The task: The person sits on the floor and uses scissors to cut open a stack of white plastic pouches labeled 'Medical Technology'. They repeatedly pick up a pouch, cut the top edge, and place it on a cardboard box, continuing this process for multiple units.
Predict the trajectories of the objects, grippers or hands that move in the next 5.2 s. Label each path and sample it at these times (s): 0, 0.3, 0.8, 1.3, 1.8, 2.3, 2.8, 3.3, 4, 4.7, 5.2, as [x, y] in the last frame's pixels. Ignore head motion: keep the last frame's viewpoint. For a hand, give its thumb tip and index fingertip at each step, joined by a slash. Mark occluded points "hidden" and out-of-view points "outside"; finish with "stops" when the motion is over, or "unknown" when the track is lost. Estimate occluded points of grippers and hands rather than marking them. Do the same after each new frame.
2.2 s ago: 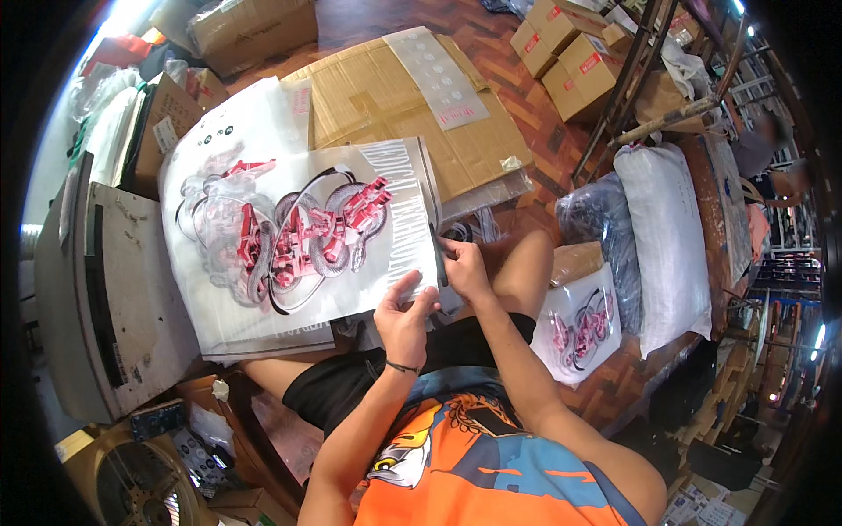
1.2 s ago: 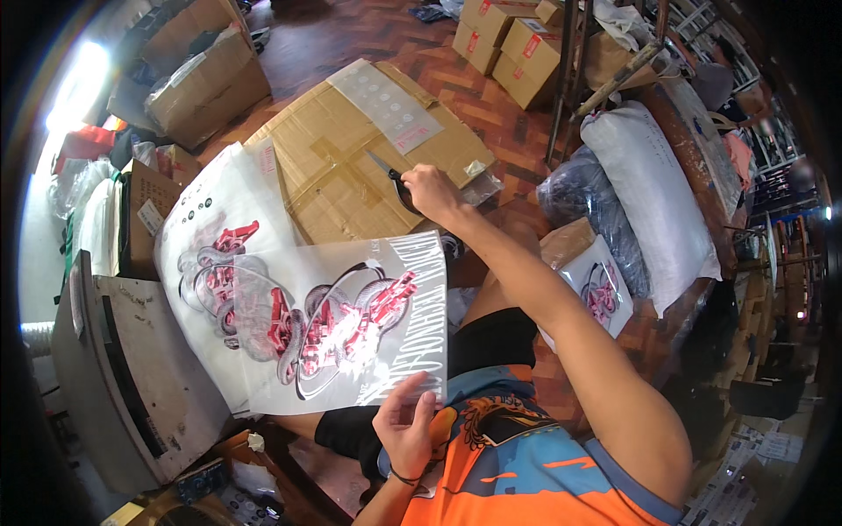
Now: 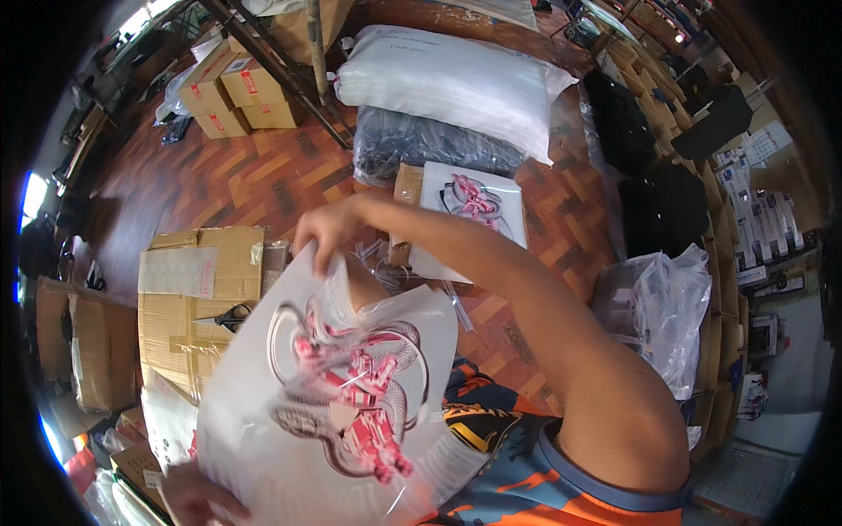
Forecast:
translucent plastic sheet with red microscope print: [339, 392] [391, 210] [462, 221] [467, 223] [472, 226] [468, 220] [461, 214] [466, 223] stops
left hand: [177, 449]/[176, 431] [123, 270]/[138, 233] [303, 351]/[314, 345] [344, 410]/[344, 408] [345, 414]/[350, 414] [343, 415]/[348, 415] [343, 418]/[349, 418] [344, 417]/[345, 414] [348, 418]/[354, 416] unknown
right hand: [317, 278]/[310, 272] [464, 162]/[459, 162] [517, 256]/[515, 256] [511, 270]/[507, 277] [521, 289]/[513, 291] [492, 278]/[487, 281] [486, 252]/[485, 252] [481, 280]/[481, 282] [480, 293]/[477, 299] [284, 438]/[284, 424] [322, 482]/[331, 475]

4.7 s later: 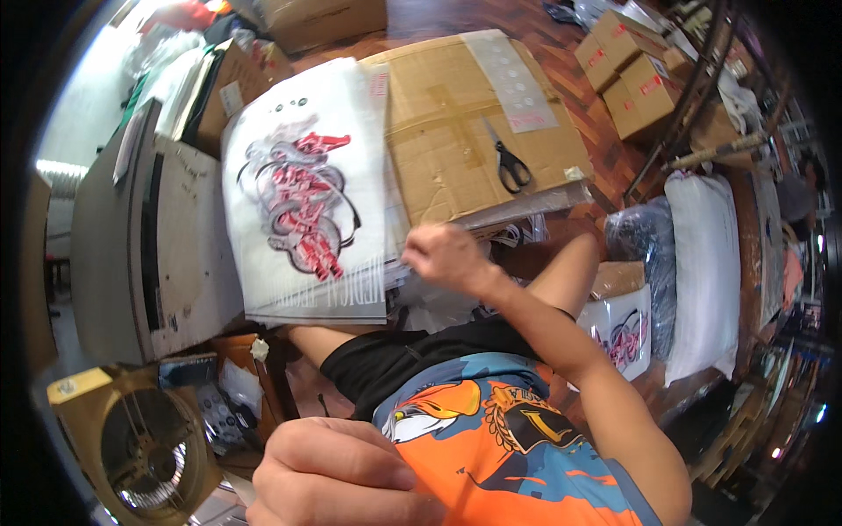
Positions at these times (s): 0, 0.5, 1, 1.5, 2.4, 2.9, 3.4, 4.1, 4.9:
black-handled scissors: [505, 158] [505, 158] [505, 158] [505, 158] [520, 178] [535, 268] [523, 278] [511, 277] [490, 294]
translucent plastic sheet with red microscope print: [303, 200] [303, 200] [309, 208] [325, 212] [353, 211] stops
left hand: outside [324, 319]/[303, 290] [295, 300]/[260, 296] [280, 278]/[280, 279] [438, 248]/[442, 248] [451, 249]/[454, 250] [478, 261]/[491, 265] [496, 271]/[501, 264] [465, 243]/[466, 247]
right hand: [412, 258]/[423, 252] [369, 312]/[377, 317] [364, 303]/[369, 314] [430, 277]/[438, 288] [517, 196]/[513, 188] [554, 292]/[516, 276] [543, 296]/[500, 296] [503, 309]/[503, 301] [495, 323]/[493, 330]

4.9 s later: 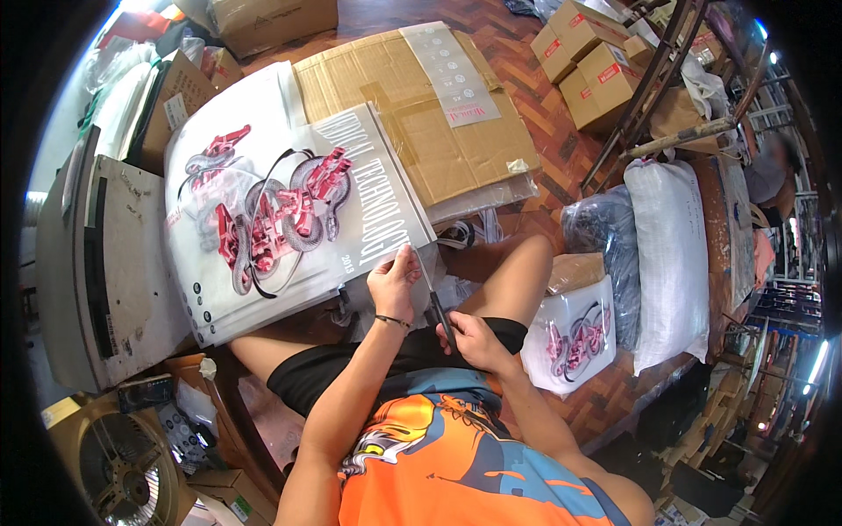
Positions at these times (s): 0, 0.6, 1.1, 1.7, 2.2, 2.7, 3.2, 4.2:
black-handled scissors: [434, 299] [437, 294] [430, 284] [425, 269] [422, 251] [420, 234] [420, 216] [455, 143]
translucent plastic sheet with red microscope print: [292, 221] [292, 222] [293, 220] [291, 223] [287, 222] [283, 223] [282, 225] [241, 188]
left hand: [405, 246]/[407, 251] [413, 248]/[417, 256] [413, 252]/[413, 263] [415, 254]/[411, 262] [413, 269]/[418, 271] [411, 272]/[415, 278] [411, 289]/[411, 296] [338, 112]/[338, 109]
right hand: [441, 328]/[440, 335] [443, 320]/[442, 328] [438, 310]/[436, 319] [431, 284]/[427, 295] [426, 257]/[420, 266] [424, 237]/[421, 244] [421, 225]/[419, 233] [453, 166]/[455, 180]

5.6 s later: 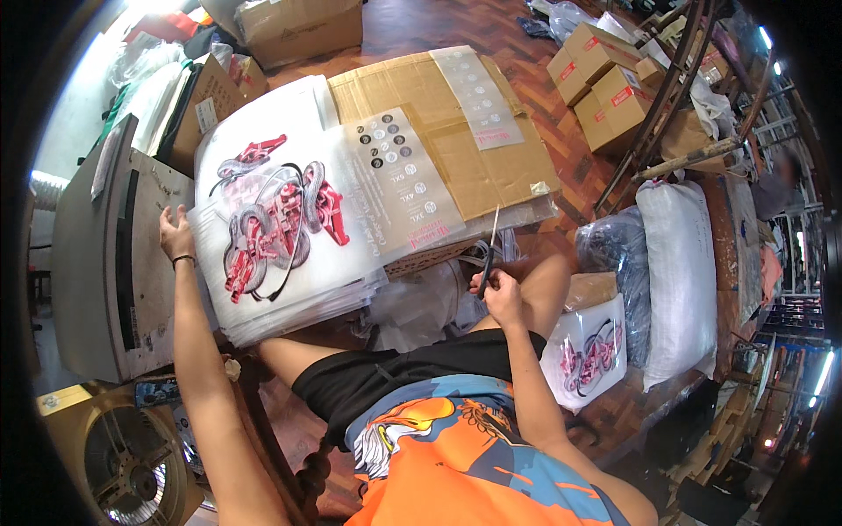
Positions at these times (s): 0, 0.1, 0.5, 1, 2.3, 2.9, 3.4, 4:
black-handled scissors: [489, 256] [484, 260] [466, 273] [444, 305] [435, 307] [435, 302] [436, 302] [432, 292]
translucent plastic sheet with red microscope print: [316, 217] [322, 213] [325, 214] [325, 214] [331, 220] [332, 221] [333, 222] [337, 225]
left hand: [179, 204]/[173, 207] [204, 206]/[198, 203] [410, 277]/[405, 265] [408, 259]/[393, 248] [407, 259]/[403, 253] [413, 262]/[408, 256] [416, 263]/[410, 257] [420, 267]/[413, 259]
right hand: [484, 283]/[478, 279] [477, 285]/[471, 283] [466, 299]/[458, 302] [446, 331]/[445, 337] [437, 335]/[442, 344] [435, 329]/[441, 337] [437, 329]/[444, 337] [436, 316]/[433, 323]

